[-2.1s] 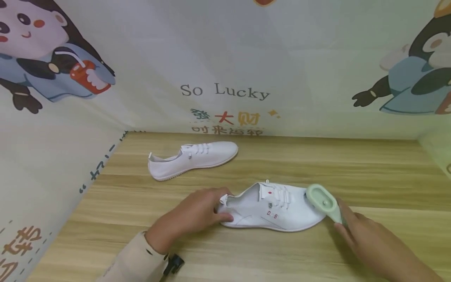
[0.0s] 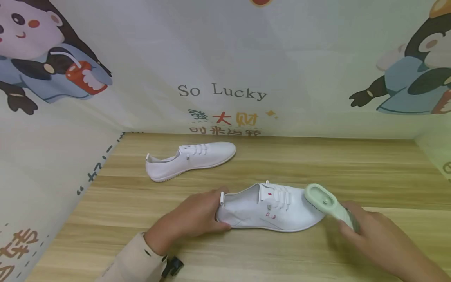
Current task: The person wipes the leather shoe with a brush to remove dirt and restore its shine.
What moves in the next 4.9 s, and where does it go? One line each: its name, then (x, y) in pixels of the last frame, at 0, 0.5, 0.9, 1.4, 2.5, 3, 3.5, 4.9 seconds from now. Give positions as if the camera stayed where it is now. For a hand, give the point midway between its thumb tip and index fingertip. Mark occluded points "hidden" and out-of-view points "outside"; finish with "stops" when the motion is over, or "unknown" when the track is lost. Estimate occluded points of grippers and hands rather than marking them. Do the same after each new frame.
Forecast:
white leather shoe: (271, 208) (268, 193) (270, 201) (268, 202) (266, 209) (267, 217) stops
light green shoe brush: (333, 208) (337, 201) (340, 200) (339, 202) (323, 207) (287, 213) (262, 219) (320, 215)
left hand: (225, 209) (223, 195) (214, 197) (213, 200) (225, 190) (224, 192) stops
right hand: (324, 210) (324, 203) (327, 202) (325, 203) (312, 205) (276, 208) (252, 212) (309, 210)

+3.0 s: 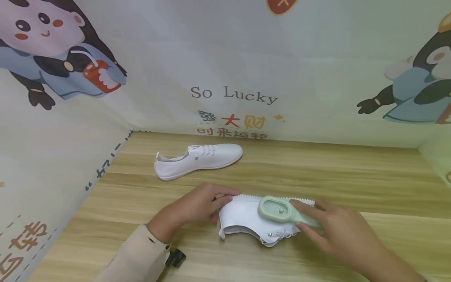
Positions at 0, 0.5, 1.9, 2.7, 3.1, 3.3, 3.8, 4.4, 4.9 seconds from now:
light green shoe brush: (295, 215) (269, 219) (327, 217) (316, 217) (286, 217) (275, 217) (277, 217) (312, 217) (291, 216)
right hand: (284, 210) (259, 213) (316, 213) (306, 213) (276, 210) (266, 212) (267, 211) (301, 212) (281, 210)

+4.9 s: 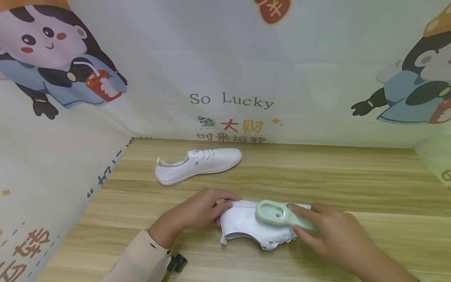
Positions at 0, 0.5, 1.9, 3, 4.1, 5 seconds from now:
light green shoe brush: (290, 217) (272, 218) (300, 217) (299, 217) stops
right hand: (280, 212) (263, 212) (291, 213) (290, 212) (283, 210) (287, 212)

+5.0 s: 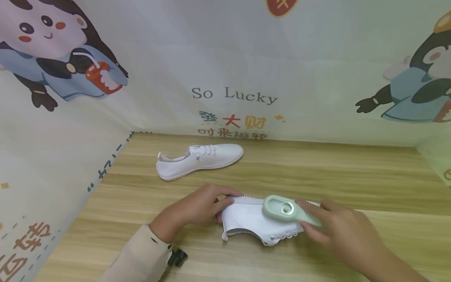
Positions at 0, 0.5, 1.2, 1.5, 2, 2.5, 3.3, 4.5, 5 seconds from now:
white leather shoe: (276, 219) (276, 218) (276, 220) (276, 220) (276, 219) (275, 214) (277, 205) (255, 170) (251, 170)
light green shoe brush: (298, 213) (319, 216) (281, 222) (275, 222) (311, 218) (330, 213) (351, 195) (352, 204) (348, 210)
left hand: (232, 196) (232, 195) (232, 196) (232, 196) (233, 195) (234, 189) (227, 198) (223, 183) (219, 185)
right hand: (288, 209) (309, 213) (272, 216) (267, 216) (301, 213) (320, 210) (340, 197) (341, 204) (338, 210)

